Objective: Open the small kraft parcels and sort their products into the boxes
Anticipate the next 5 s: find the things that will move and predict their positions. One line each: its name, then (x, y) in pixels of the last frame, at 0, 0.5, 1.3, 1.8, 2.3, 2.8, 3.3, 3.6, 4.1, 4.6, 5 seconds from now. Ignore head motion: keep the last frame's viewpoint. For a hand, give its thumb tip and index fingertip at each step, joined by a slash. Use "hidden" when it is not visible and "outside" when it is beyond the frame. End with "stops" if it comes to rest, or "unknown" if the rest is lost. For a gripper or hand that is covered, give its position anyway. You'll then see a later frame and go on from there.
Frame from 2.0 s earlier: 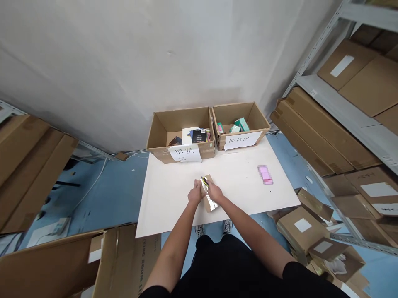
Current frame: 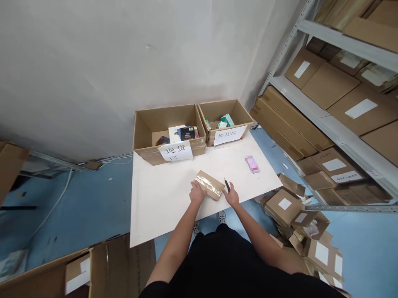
small kraft parcel: (210, 185) (210, 186) (207, 184) (198, 189) (200, 182) (202, 187) (195, 191) (180, 197) (191, 190) (187, 189) (188, 188)
yellow and black utility knife: (227, 185) (223, 175) (222, 173) (219, 171) (215, 168) (220, 174) (208, 183) (199, 190) (203, 187) (195, 184) (196, 182)
left hand: (206, 189)/(196, 180) (208, 197)/(201, 187) (204, 193)/(203, 183) (192, 196)/(194, 187) (196, 191)/(195, 183) (190, 191)/(196, 184) (196, 194)/(188, 186) (169, 200)/(166, 199) (196, 203)/(190, 192) (180, 198)/(174, 185) (185, 198)/(185, 178)
right hand: (224, 190)/(229, 182) (219, 182)/(223, 177) (221, 177)/(221, 179) unknown

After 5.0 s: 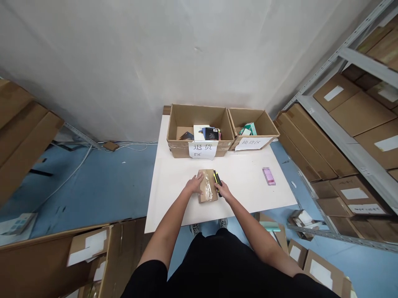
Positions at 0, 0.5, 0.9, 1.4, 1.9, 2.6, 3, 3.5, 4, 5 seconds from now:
small kraft parcel: (208, 185) (212, 186) (212, 184) (214, 182) (216, 184) (215, 183) (215, 183) (219, 185) (213, 183) (215, 183)
yellow and black utility knife: (217, 181) (209, 174) (216, 183) (236, 189) (229, 172) (237, 189) (228, 179) (233, 180) (228, 169) (246, 185)
left hand: (203, 195)/(204, 176) (213, 194)/(208, 177) (213, 193)/(208, 177) (216, 191)/(208, 177) (218, 191)/(212, 183) (218, 190)/(216, 181) (209, 186)/(203, 180) (215, 192)/(222, 181) (214, 191)/(209, 182) (209, 187)/(205, 177)
right hand: (214, 183)/(215, 183) (208, 179)/(208, 172) (215, 192)/(213, 184) (236, 194)/(235, 186) (228, 175)/(230, 171) (236, 187)/(239, 189) (222, 182)/(227, 180) (226, 184)/(232, 181) (226, 171)/(227, 172) (249, 180)/(249, 181)

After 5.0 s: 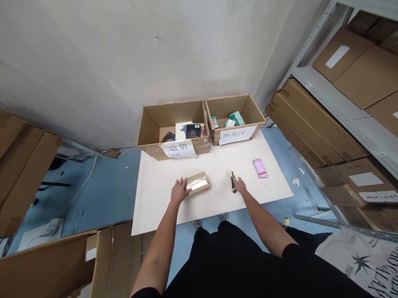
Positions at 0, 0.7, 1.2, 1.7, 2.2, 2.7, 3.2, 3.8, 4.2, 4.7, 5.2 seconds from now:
left hand: (190, 189)/(186, 179) (187, 189)/(184, 191) (185, 194)/(188, 190) (190, 209)/(189, 189) (192, 209)/(189, 197) (192, 209)/(189, 199) (192, 208)/(189, 191) (192, 208)/(188, 190) (193, 206)/(184, 185) (193, 206)/(185, 186) (193, 208)/(187, 185)
right hand: (234, 177)/(236, 178) (197, 179)/(204, 170) unknown

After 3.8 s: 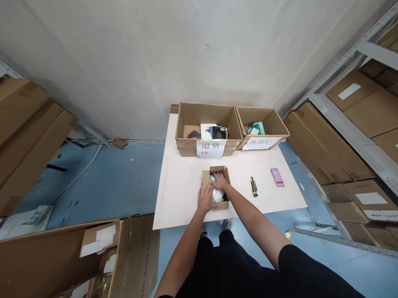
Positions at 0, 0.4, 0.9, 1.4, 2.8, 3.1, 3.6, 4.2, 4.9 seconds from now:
small kraft parcel: (216, 188) (215, 187) (216, 188) (217, 188) (199, 184) (201, 181) stops
green and white product box: (213, 178) (217, 179) (218, 179) (215, 177) (230, 192) (229, 188) (234, 185) (234, 172) (228, 175)
left hand: (218, 205)/(214, 187) (219, 204)/(210, 182) (218, 204)/(211, 183) (217, 206)/(214, 182) (193, 195)/(195, 185) (204, 194)/(204, 182) (221, 189)/(225, 181) (234, 176)/(235, 173) (227, 175)/(228, 168)
right hand: (211, 182)/(213, 174) (220, 183)/(217, 175) (214, 179)/(218, 177) (214, 179)/(216, 174) (225, 178)/(227, 171) (225, 196)/(230, 184) (232, 189)/(232, 184) (241, 175)/(240, 166) (233, 172)/(232, 170)

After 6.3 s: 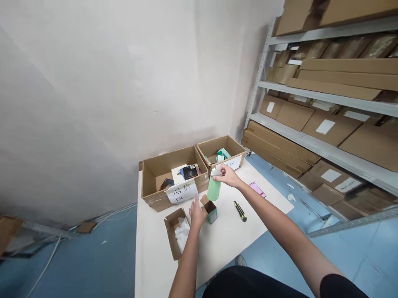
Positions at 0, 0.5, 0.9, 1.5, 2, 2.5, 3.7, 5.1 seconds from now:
light green bottle: (215, 185) (213, 191) (218, 182) (220, 181) (221, 183) (212, 185) (213, 199) (207, 191)
right hand: (213, 179)/(219, 174) (214, 187)/(214, 178) (221, 194)/(218, 169) (228, 195)/(220, 170) (229, 194)/(220, 172) (218, 197)/(215, 172) (210, 188)/(205, 177) (208, 183)/(206, 179)

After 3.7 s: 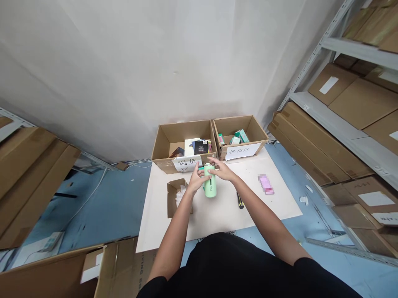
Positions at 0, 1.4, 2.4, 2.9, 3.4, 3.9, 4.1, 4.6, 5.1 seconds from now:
light green bottle: (210, 181) (207, 171) (211, 186) (209, 188) (208, 188) hidden hidden hidden hidden
left hand: (211, 177)/(197, 160) (208, 190)/(211, 186) (207, 197)/(210, 195) (207, 194)/(207, 190) (208, 189)/(208, 183) (208, 194)/(209, 185) (208, 192)/(209, 184) (207, 189)/(209, 183) (210, 194)/(210, 187)
right hand: (208, 171)/(207, 157) (210, 164)/(209, 159) (212, 184)/(210, 181) (212, 192)/(209, 189) (212, 195)/(211, 191) (214, 195)/(213, 189) (214, 195)/(214, 186) (214, 198)/(212, 189) (214, 192)/(212, 187)

